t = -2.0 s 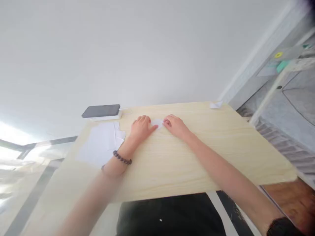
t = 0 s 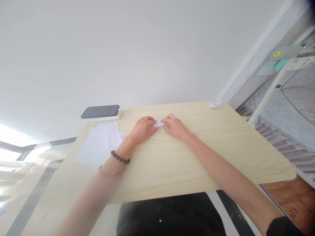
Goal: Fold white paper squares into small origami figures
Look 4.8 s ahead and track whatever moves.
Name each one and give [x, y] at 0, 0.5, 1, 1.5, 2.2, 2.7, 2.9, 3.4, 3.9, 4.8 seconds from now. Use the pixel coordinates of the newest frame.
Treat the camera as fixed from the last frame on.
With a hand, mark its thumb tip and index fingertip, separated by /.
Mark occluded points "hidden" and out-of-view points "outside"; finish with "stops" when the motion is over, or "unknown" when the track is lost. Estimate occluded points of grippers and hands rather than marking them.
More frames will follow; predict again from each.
right hand: [165, 125]/[161, 122] [163, 124]/[160, 125] [165, 122]/[162, 121] [164, 122]/[160, 121] [163, 121]/[161, 123] [162, 123]/[164, 124] [162, 122]/[164, 124] [162, 123]/[166, 122] stops

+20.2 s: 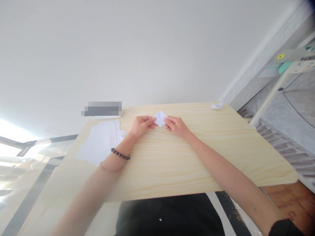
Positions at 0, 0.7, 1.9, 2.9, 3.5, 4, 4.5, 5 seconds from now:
left hand: [156, 119]/[158, 120] [160, 126]/[159, 123] [157, 121]/[159, 120] [156, 124]/[156, 127] [155, 123]/[155, 123] [156, 125]/[155, 122] [157, 124]/[155, 116] [158, 123]/[157, 121]
right hand: [166, 120]/[168, 128] [164, 124]/[166, 130] [165, 122]/[162, 120] [163, 123]/[163, 126] [163, 122]/[163, 122] stops

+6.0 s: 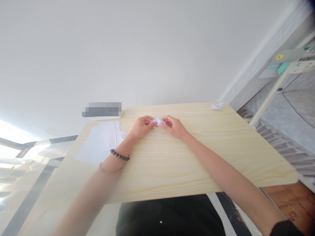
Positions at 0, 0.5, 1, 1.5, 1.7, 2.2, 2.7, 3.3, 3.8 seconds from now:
right hand: [161, 125]/[161, 122] [162, 127]/[162, 126] [161, 126]/[161, 126] [161, 126]/[162, 129] [161, 126]/[162, 129] [161, 127]/[161, 129] [161, 129]/[161, 131] [161, 128]/[161, 131] [161, 126]/[161, 128]

